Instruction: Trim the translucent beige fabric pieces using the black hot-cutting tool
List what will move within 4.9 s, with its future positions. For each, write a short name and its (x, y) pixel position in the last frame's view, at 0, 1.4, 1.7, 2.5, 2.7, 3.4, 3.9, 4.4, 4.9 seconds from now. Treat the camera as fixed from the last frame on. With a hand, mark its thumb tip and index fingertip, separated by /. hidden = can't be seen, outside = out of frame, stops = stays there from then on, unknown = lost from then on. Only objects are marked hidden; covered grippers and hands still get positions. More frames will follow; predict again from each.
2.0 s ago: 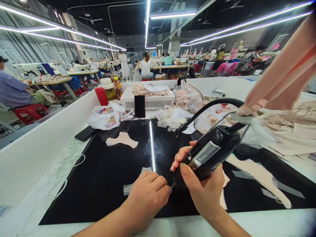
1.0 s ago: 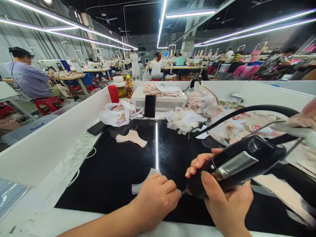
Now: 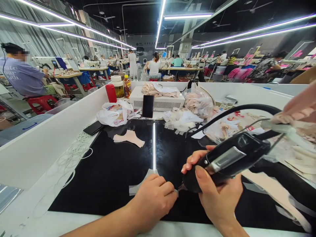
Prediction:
black hot-cutting tool: (226, 160) (217, 160) (182, 153) (161, 152) (159, 155) (157, 157) (159, 159) (158, 163) (179, 143)
translucent beige fabric piece: (148, 180) (153, 182) (150, 181) (146, 188) (144, 191) (143, 193) (138, 196) (139, 196) (151, 188)
left hand: (174, 194)/(172, 200) (137, 196)/(140, 182) (134, 194)/(136, 188) (136, 193)/(135, 193) (136, 193)/(136, 193) (134, 207)/(136, 198) (127, 202)/(131, 198) (128, 200)/(134, 197) (141, 193)/(149, 176)
right hand: (194, 163)/(208, 152) (186, 162)/(196, 149) (157, 160)/(168, 147) (137, 160)/(151, 146) (136, 163)/(149, 148) (134, 165)/(145, 151) (134, 168)/(145, 153) (136, 172)/(146, 156) (153, 148)/(173, 134)

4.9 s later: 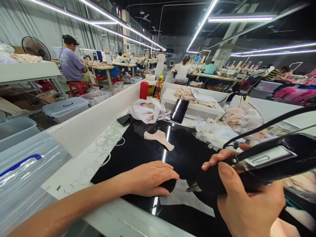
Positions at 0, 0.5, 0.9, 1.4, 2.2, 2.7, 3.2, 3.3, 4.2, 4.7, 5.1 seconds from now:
black hot-cutting tool: (259, 163) (246, 166) (241, 164) (244, 174) (245, 186) (266, 178) (263, 172) (256, 169) (237, 160) (233, 162) (230, 166)
translucent beige fabric piece: (182, 195) (185, 195) (183, 196) (182, 198) (172, 198) (181, 190) (170, 174) (170, 176) (170, 174) stops
left hand: (169, 196)/(181, 182) (173, 207)/(186, 184) (174, 217)/(187, 182) (173, 226)/(188, 181) (173, 224)/(191, 185) (168, 202)/(168, 195) (164, 172)/(168, 164) (169, 191)/(175, 173) (169, 210)/(179, 181) stops
right hand: (216, 158)/(241, 150) (206, 160)/(225, 150) (203, 160)/(221, 151) (205, 167)/(219, 157) (205, 183)/(216, 166) (226, 168)/(240, 160) (221, 165)/(236, 157) (216, 162)/(233, 155) (203, 154)/(221, 150) (200, 157)/(216, 151) (196, 163)/(210, 155)

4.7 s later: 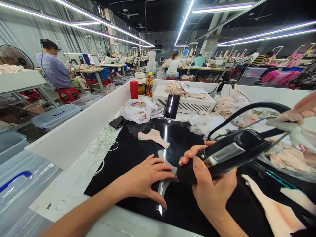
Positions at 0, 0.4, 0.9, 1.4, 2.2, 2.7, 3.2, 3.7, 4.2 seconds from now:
black hot-cutting tool: (225, 156) (221, 162) (225, 175) (227, 174) (269, 173) (253, 181) (255, 170) (254, 180) (248, 186)
translucent beige fabric piece: (167, 174) (165, 174) (166, 180) (167, 180) (178, 191) (175, 192) (178, 188) stops
left hand: (169, 212)/(177, 178) (169, 211)/(176, 180) (168, 214)/(178, 181) (168, 204)/(176, 178) (171, 199)/(176, 193) (171, 204)/(179, 193) (170, 210)/(181, 196) (170, 215)/(182, 198) (169, 215)/(181, 199)
right hand: (192, 155)/(207, 146) (188, 162)/(201, 151) (189, 173)/(201, 158) (192, 174)/(204, 160) (226, 165)/(245, 156) (207, 177)/(219, 163) (211, 166)/(226, 157) (209, 176)/(221, 163) (203, 183)/(216, 167)

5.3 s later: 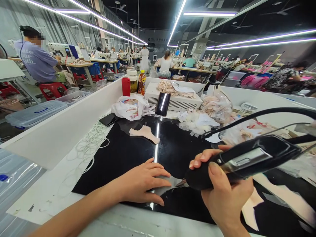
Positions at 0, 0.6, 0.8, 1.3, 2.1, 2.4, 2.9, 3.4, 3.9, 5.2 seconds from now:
black hot-cutting tool: (242, 162) (252, 162) (249, 162) (263, 163) (271, 140) (277, 154) stops
translucent beige fabric piece: (168, 184) (169, 184) (170, 183) (170, 184) (162, 182) (161, 183) (159, 172) (145, 136) (145, 133) hidden
left hand: (166, 206)/(172, 189) (164, 206)/(173, 190) (164, 205)/(173, 190) (164, 208)/(174, 190) (157, 172)/(156, 176) (160, 172)/(157, 176) (163, 161)/(154, 163) (144, 138)/(143, 133) (145, 131)/(144, 131) (173, 179)/(175, 184)
right hand: (207, 159)/(220, 150) (214, 158)/(228, 150) (211, 158)/(225, 150) (222, 159)/(238, 151) (231, 152)/(245, 142) (224, 179)/(241, 175) (166, 169)/(164, 164) (152, 138)/(150, 141) (149, 133)/(150, 136) (252, 206)/(244, 201)

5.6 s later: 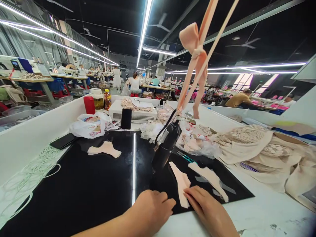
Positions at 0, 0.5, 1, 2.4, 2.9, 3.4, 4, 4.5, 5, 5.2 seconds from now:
translucent beige fabric piece: (182, 182) (182, 182) (183, 186) (217, 166) (184, 193) (144, 226) (124, 206) (119, 205) (113, 205) (116, 199)
left hand: (169, 213)/(167, 210) (177, 213)/(177, 198) (181, 214)/(180, 195) (178, 212)/(177, 198) (155, 179)/(162, 204) (150, 207)/(147, 202) (125, 194)/(122, 195) (118, 192)/(116, 193) (117, 188)/(116, 190) (121, 184)/(121, 185)
right hand: (186, 196)/(183, 194) (188, 192)/(184, 194) (188, 194)/(184, 196) (231, 172)/(226, 169) unknown

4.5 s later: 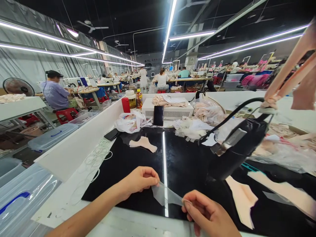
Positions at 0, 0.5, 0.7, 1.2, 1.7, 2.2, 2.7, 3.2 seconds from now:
translucent beige fabric piece: (164, 195) (159, 193) (160, 189) (165, 187) (166, 185) stops
translucent beige fabric piece: hidden hidden hidden hidden (279, 186) (282, 188) outside (186, 201)
left hand: (160, 183)/(157, 183) (158, 179)/(157, 180) (160, 176)/(160, 177) (159, 177)/(162, 181) (159, 175)/(163, 175) (158, 175)/(161, 176) (158, 173)/(162, 175) (161, 181)/(166, 180)
right hand: (181, 199)/(182, 211) (181, 198)/(181, 210) (182, 198)/(180, 206) (189, 201)/(181, 197) (282, 202)/(273, 195) (294, 196)/(288, 197) outside (181, 185)/(177, 190)

